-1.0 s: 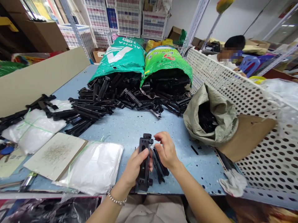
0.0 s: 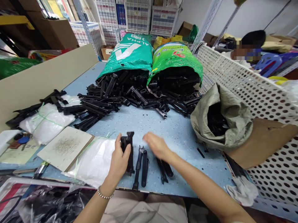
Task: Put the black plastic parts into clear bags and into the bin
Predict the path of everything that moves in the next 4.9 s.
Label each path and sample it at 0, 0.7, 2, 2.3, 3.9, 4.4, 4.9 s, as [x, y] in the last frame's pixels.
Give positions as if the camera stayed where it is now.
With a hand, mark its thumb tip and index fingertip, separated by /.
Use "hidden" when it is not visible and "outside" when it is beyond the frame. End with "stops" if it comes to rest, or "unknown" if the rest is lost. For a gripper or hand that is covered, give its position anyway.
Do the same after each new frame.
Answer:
black plastic part: [128, 152] [153, 168] stops
black plastic part: hidden hidden [137, 151] [128, 152] [140, 164] stops
black plastic part: hidden hidden hidden hidden [139, 160] [134, 171] [136, 182]
left hand: [131, 145]/[123, 135] [140, 149]/[138, 140] [139, 144]/[135, 131] [133, 151]/[125, 139] [144, 145]/[143, 143] [134, 156]/[137, 161] [123, 171]/[127, 177]

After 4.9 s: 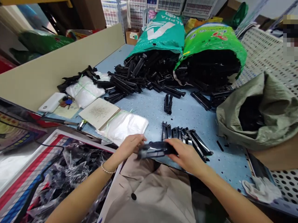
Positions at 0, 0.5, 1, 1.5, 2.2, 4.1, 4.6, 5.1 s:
black plastic part: [167, 131] [167, 131] [167, 131] [167, 131] [167, 131] [167, 131] [160, 139] [158, 137]
black plastic part: [156, 149] [147, 125] [136, 117] [140, 117] [139, 116] [111, 158] hidden hidden
clear plastic bag: hidden [128, 129] [126, 131] [125, 129] [126, 130] [113, 156] hidden hidden
left hand: [146, 137]/[148, 144] [132, 131]/[128, 135] [131, 133]/[125, 132] [119, 128]/[122, 124] [131, 132]/[127, 134] [107, 178]/[118, 166] unknown
right hand: [167, 154]/[162, 142] [147, 137]/[145, 137] [138, 125]/[137, 128] [141, 125]/[138, 127] [142, 125]/[138, 129] [129, 168]/[126, 160] [166, 144]/[166, 136] [163, 141]/[162, 135]

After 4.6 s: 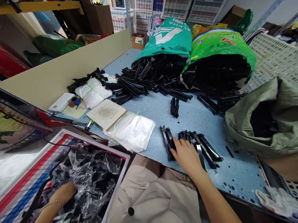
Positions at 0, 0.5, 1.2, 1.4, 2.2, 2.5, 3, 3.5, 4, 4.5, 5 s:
black plastic part: [185, 137] [185, 137] [185, 137] [185, 137] [185, 137] [185, 137] [185, 137] [168, 140] [174, 132] [150, 122] [145, 141]
black plastic part: [168, 142] [166, 141] [147, 125] [151, 127] [147, 124] [145, 143] [109, 169] hidden hidden hidden hidden
clear plastic bag: hidden [137, 131] [134, 133] [134, 133] [134, 133] [137, 132] [110, 162] hidden hidden hidden hidden
right hand: [174, 148]/[173, 139] [172, 145]/[170, 139] [147, 129]/[145, 128] [151, 132]/[148, 132] [150, 132]/[147, 130] [150, 148]/[145, 152] [162, 153]/[152, 146] [177, 140]/[174, 139] [174, 139]/[171, 139] [148, 129]/[146, 131] [149, 146]/[142, 149]

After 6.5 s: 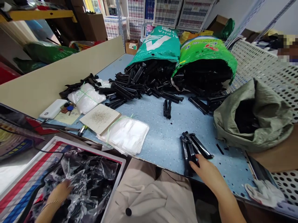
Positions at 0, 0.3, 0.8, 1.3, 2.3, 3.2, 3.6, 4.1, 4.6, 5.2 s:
black plastic part: [200, 146] [200, 146] [200, 146] [200, 146] [200, 146] [200, 146] [200, 146] [200, 146] [187, 141] [154, 137]
black plastic part: [188, 154] [169, 144] [152, 132] [143, 128] [142, 130] [148, 144] [142, 139] [96, 175] hidden hidden
clear plastic bag: hidden [130, 132] [131, 133] [129, 136] [129, 136] [130, 135] [139, 137] [97, 171] hidden hidden
right hand: [192, 161]/[193, 157] [172, 150]/[169, 147] [153, 140]/[153, 140] [144, 136]/[141, 134] [142, 137]/[139, 135] [148, 153]/[143, 152] [144, 149]/[142, 148] [170, 153]/[166, 144] [189, 149]/[187, 147] [157, 144]/[155, 143]

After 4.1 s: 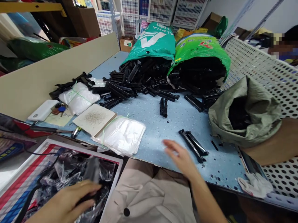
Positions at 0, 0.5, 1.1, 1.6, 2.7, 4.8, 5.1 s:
black plastic part: [194, 145] [183, 140] [151, 137] [140, 121] [140, 124] hidden hidden
black plastic part: [163, 107] [163, 107] [163, 107] [163, 107] [163, 107] [164, 117] [162, 138]
clear plastic bag: hidden hidden [127, 135] [125, 137] [125, 137] [110, 176] hidden
right hand: [167, 152]/[163, 144] [186, 148]/[184, 145] [153, 144]/[152, 143] [142, 130]/[142, 131] [141, 132]/[141, 133] [164, 122]/[162, 118] [171, 144]/[166, 139]

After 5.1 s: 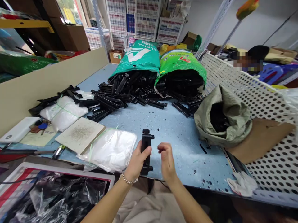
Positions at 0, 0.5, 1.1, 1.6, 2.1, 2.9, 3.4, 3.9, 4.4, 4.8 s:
black plastic part: [146, 152] [156, 152] [165, 149] stops
black plastic part: [181, 109] [181, 109] [179, 107] [145, 124] [166, 129] [148, 132] [160, 146] stops
black plastic part: [157, 104] [157, 104] [157, 104] [157, 104] [157, 104] [157, 104] [156, 106] [155, 142] [146, 137] [152, 155]
left hand: [153, 147]/[151, 146] [154, 140]/[155, 142] [155, 147]/[155, 139] [153, 132]/[154, 122] [167, 141]/[161, 133] [145, 129]/[143, 125] [152, 140]/[150, 135] [158, 135]/[158, 130] [147, 131]/[144, 124] [149, 148]/[148, 142]
right hand: [160, 154]/[156, 149] [154, 167]/[153, 165] [181, 113]/[183, 109] [165, 125]/[163, 124] [170, 121]/[161, 120] [151, 147]/[153, 150] [161, 109]/[160, 109] [160, 124]/[159, 125] [152, 142]/[155, 147] [144, 100]/[145, 98]

